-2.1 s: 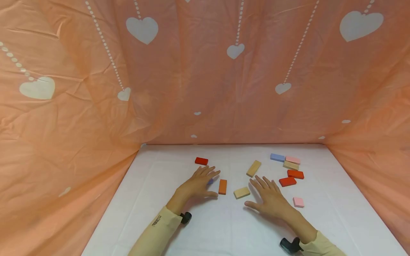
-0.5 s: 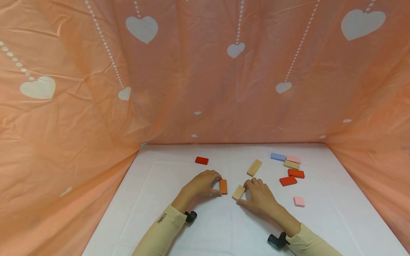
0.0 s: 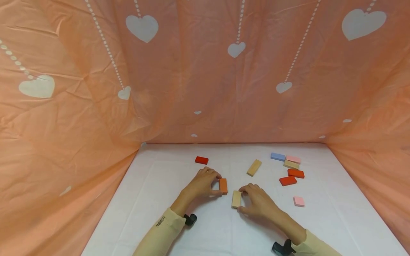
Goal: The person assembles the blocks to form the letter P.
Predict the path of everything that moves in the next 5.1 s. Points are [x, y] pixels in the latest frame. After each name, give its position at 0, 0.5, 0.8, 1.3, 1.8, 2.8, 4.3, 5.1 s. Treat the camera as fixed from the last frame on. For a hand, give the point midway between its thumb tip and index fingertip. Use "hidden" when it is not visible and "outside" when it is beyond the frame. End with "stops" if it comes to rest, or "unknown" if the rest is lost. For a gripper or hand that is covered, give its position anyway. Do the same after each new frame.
orange rectangular block: [223, 186] [228, 193] [230, 197] [231, 199] stops
plain wooden block: [236, 199] [233, 212] [232, 217] stops
left hand: [218, 187] [222, 195] [224, 198] [223, 200] [223, 201] [215, 191] [204, 185] [208, 183]
right hand: [235, 202] [232, 214] [231, 220] [233, 220] [232, 221] [229, 211] stops

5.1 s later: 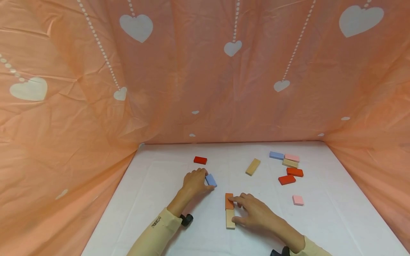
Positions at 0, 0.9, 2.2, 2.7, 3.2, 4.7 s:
light blue block: [211, 181] [224, 183] [229, 187] stops
left hand: [207, 183] [220, 185] [225, 187] [224, 188] [220, 183] [196, 162]

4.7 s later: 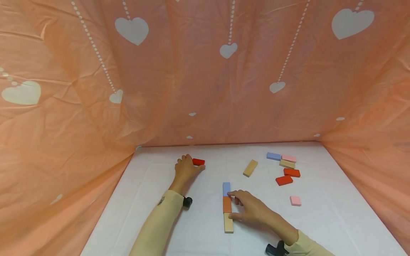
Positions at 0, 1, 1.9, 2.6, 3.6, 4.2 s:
red rectangular block: [199, 162] [201, 163] [218, 172] [224, 176] stops
left hand: [194, 164] [196, 164] [214, 173] [220, 178] [220, 178] [217, 183]
right hand: [224, 207] [224, 207] [224, 207] [224, 208] [224, 207] [230, 195]

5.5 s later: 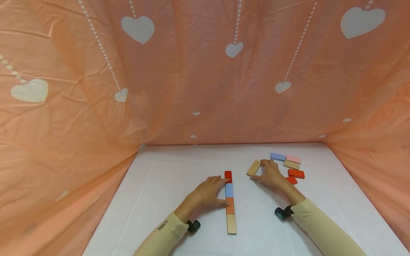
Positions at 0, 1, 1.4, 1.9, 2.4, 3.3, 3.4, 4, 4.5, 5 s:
plain wooden block: [254, 168] [239, 161] [233, 158] [227, 162] stops
right hand: [252, 171] [237, 162] [231, 160] [225, 162] [225, 163] [224, 163] [224, 163] [231, 159] [248, 158] [265, 155]

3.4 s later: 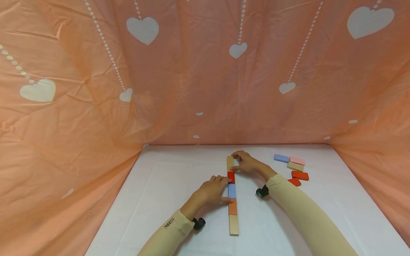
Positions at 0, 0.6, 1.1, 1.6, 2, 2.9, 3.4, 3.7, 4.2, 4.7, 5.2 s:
light blue block: [281, 158] [281, 158] [281, 158] [281, 158] [282, 158] [281, 158] [268, 156] [260, 157] [251, 158] [243, 159] [241, 159]
right hand: [227, 163] [234, 159] [252, 159] [268, 156] [276, 158] [278, 160] [265, 157] [257, 159] [249, 159] [241, 160] [238, 160]

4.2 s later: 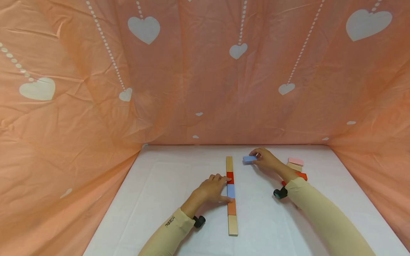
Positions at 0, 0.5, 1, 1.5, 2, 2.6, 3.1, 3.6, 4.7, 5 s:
light blue block: [250, 159] [242, 160] stops
right hand: [248, 160] [240, 161] [237, 161] [237, 160] [236, 160] [244, 157] [258, 158] [275, 161] [288, 166] [287, 166]

